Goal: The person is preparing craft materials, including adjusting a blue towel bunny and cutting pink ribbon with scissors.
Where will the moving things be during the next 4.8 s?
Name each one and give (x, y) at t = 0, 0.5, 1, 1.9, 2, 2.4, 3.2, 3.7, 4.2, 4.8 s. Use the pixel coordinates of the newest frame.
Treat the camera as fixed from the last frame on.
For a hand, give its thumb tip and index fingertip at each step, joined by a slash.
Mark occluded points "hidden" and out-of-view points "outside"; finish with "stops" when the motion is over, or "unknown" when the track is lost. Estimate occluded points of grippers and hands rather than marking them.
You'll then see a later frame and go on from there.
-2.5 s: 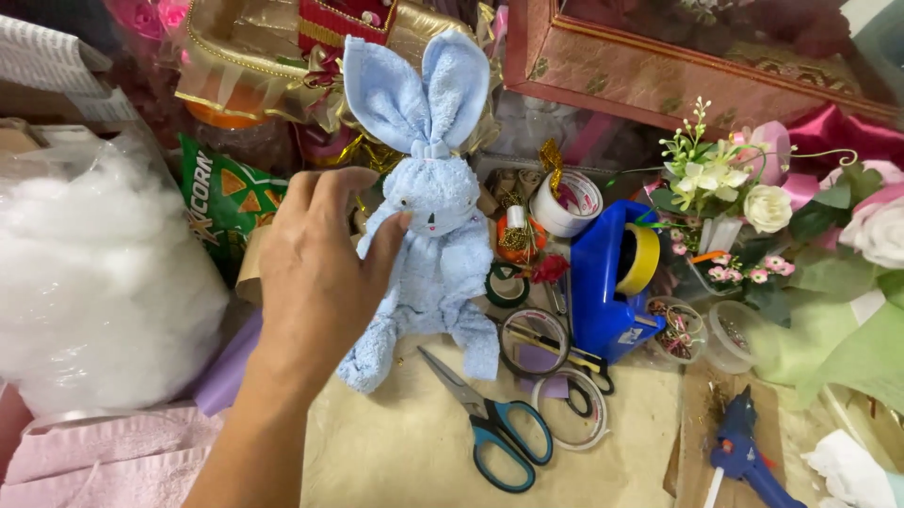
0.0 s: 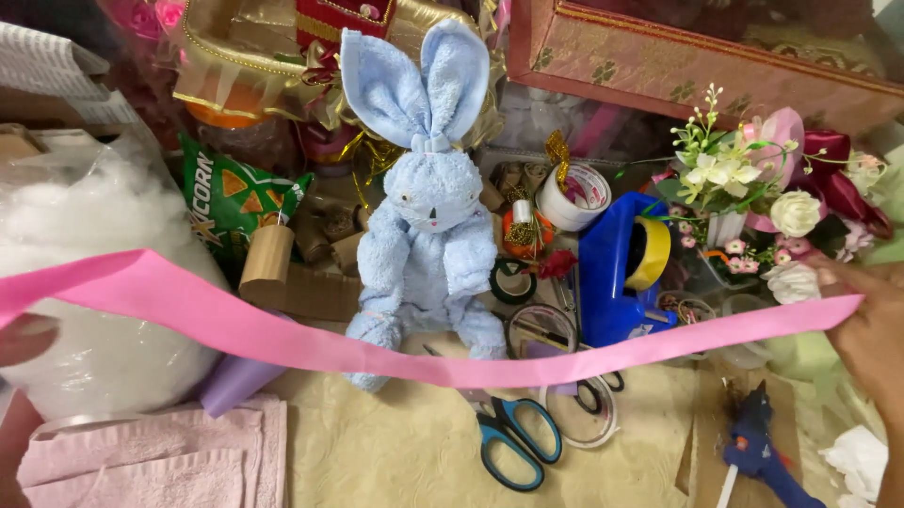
pink satin ribbon roll: (438, 370) (629, 410) (598, 428) (654, 389) (652, 396) (681, 404) (828, 237) (821, 224) (808, 261) (450, 295)
right hand: (828, 273)/(808, 261) (770, 384)/(753, 307) (625, 456)/(602, 410) (758, 246)/(791, 256) (764, 255)/(793, 256) (784, 239)/(785, 251) (844, 232)/(838, 236) (854, 228)/(846, 240) (810, 365)/(838, 299) (541, 264)/(461, 269)

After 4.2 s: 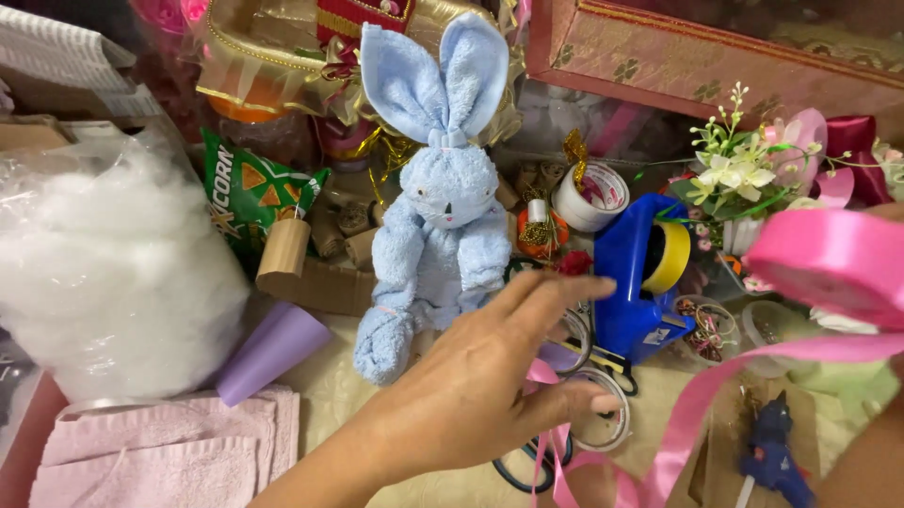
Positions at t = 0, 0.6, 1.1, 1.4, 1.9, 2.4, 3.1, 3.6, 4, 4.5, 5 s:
pink satin ribbon roll: (836, 262) (471, 288) (492, 295) (521, 325) (519, 297) (497, 263) (447, 370) (467, 430) (482, 461) (447, 435) (460, 458)
left hand: (602, 398)/(611, 287) (473, 308)/(458, 256) (467, 305)/(479, 257) (513, 325)/(473, 342) (486, 253)/(523, 283) (432, 217)/(500, 245) (457, 399)/(455, 383) (477, 461)/(467, 449) (485, 499)/(474, 482) (430, 437)/(426, 472) (447, 432)/(436, 481)
right hand: (836, 370)/(867, 303) (559, 259)/(476, 264) (554, 287)/(507, 296) (580, 291)/(542, 335) (540, 356)/(541, 231) (548, 293)/(527, 247) (475, 478)/(436, 453) (530, 499)/(491, 507) (535, 427)/(484, 417) (665, 341)/(609, 351) (506, 469)/(456, 407)

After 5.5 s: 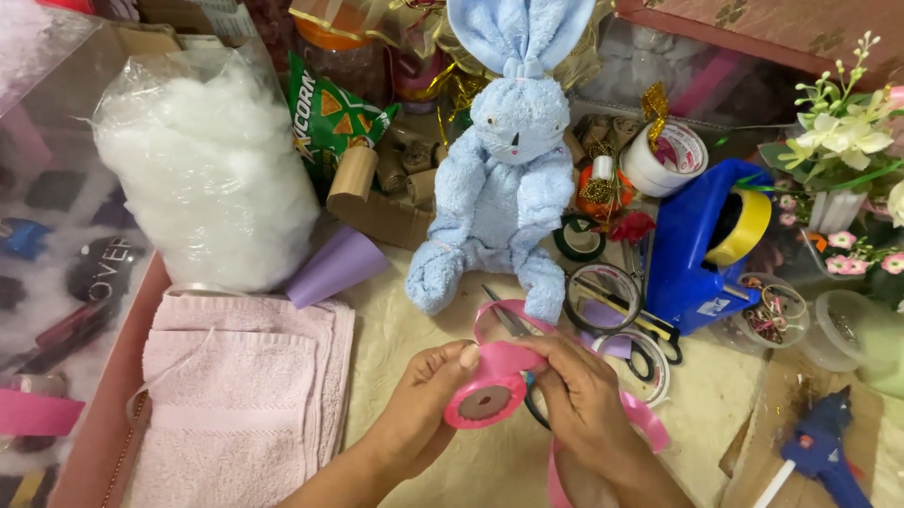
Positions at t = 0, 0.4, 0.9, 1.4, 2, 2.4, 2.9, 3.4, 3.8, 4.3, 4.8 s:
pink satin ribbon roll: (487, 389) (452, 329) (468, 312) (522, 366) (513, 345) (503, 334) (503, 355) (499, 337) (512, 347) (517, 361) (513, 355)
left hand: (475, 352)/(497, 378) (420, 316)/(453, 311) (477, 350)/(467, 340) (504, 386)/(521, 368) (509, 387)/(516, 350) (509, 379)/(519, 360) (474, 379)/(490, 364) (461, 343)/(486, 331) (477, 357)/(501, 341) (486, 351)/(517, 343) (483, 331)/(503, 324)
right hand: (537, 364)/(514, 345) (498, 376)/(503, 394) (460, 427)/(468, 436) (513, 448)/(511, 471) (532, 404)/(530, 426) (602, 383)/(551, 340) (712, 294)/(660, 275) (563, 349)/(538, 316) (531, 373)/(518, 326) (535, 360)/(530, 302) (525, 358)/(526, 307)

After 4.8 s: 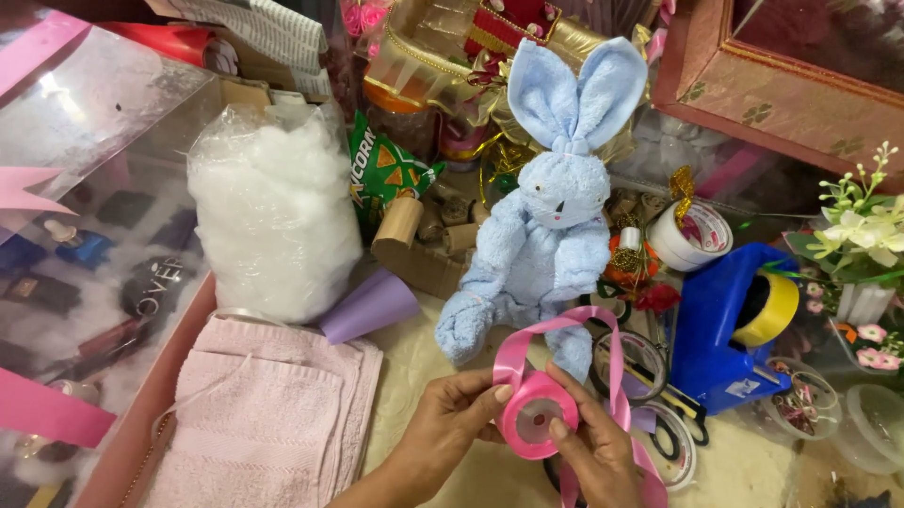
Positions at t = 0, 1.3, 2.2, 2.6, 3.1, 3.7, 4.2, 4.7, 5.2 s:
pink satin ribbon roll: (537, 416) (519, 439) (510, 439) (517, 428) (506, 430) (480, 400) (481, 395) (514, 414) (506, 429)
left hand: (511, 388)/(529, 382) (512, 389)/(495, 391) (513, 391)/(500, 392) (521, 419)/(513, 388) (517, 440)/(529, 417) (485, 398)/(510, 363) (486, 391)/(514, 367) (498, 413)/(537, 396) (523, 450)/(536, 403)
right hand: (548, 420)/(551, 368) (531, 441)/(526, 394) (525, 441)/(512, 402) (539, 435)/(531, 398) (563, 413)/(558, 418) (630, 424)/(607, 417) (572, 420)/(559, 428) (548, 427)/(527, 396) (537, 447)/(514, 433)

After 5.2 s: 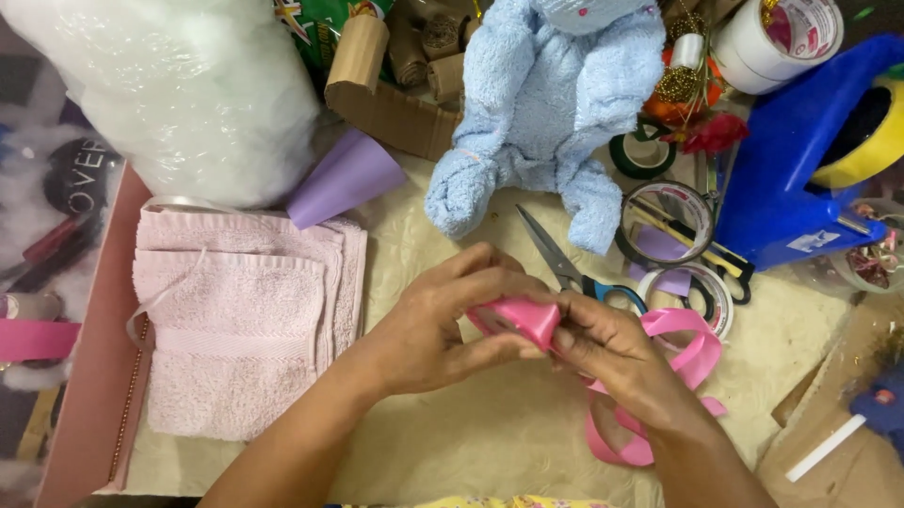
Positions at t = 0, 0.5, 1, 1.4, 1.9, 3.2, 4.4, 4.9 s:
pink satin ribbon roll: (514, 320) (511, 310) (506, 307) (516, 312) (499, 293) (312, 202) (421, 230) (451, 259)
left hand: (532, 351)/(549, 294) (506, 300)/(518, 273) (531, 325)/(524, 277) (533, 309)/(537, 276) (524, 300)/(513, 257) (240, 190)/(270, 156) (393, 219)/(407, 186) (450, 247)/(469, 216)
right hand: (552, 333)/(525, 318) (550, 338)/(531, 333) (549, 333)/(524, 314) (540, 337)/(523, 335) (554, 320)/(526, 296) (892, 297)/(890, 168) (476, 239)/(447, 210) (482, 252)/(442, 253)

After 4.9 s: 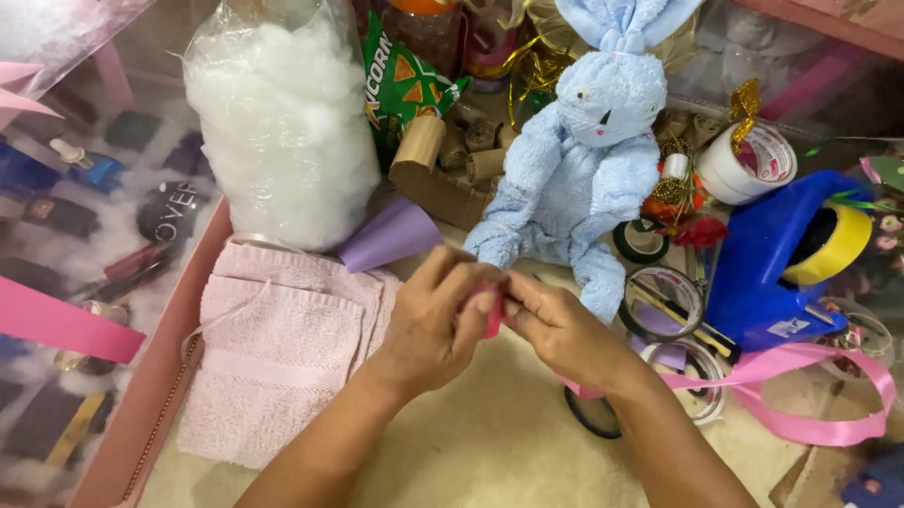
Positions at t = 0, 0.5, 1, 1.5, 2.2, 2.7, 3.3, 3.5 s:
pink satin ribbon roll: (484, 306) (473, 300) (536, 267) (537, 200) (543, 225) (536, 223) (532, 209) (555, 228)
left hand: (491, 292)/(505, 271) (461, 274)/(476, 272) (565, 231)/(536, 238) (472, 135)/(521, 161) (525, 159)/(535, 187) (532, 149)/(498, 204) (476, 120)/(520, 184) (573, 181)/(546, 194)
right hand: (507, 305)/(474, 303) (514, 308)/(484, 298) (565, 268)/(529, 261) (576, 239)/(542, 224) (576, 238)/(539, 241) (560, 250)/(541, 195) (565, 238)/(541, 239) (569, 253)/(551, 246)

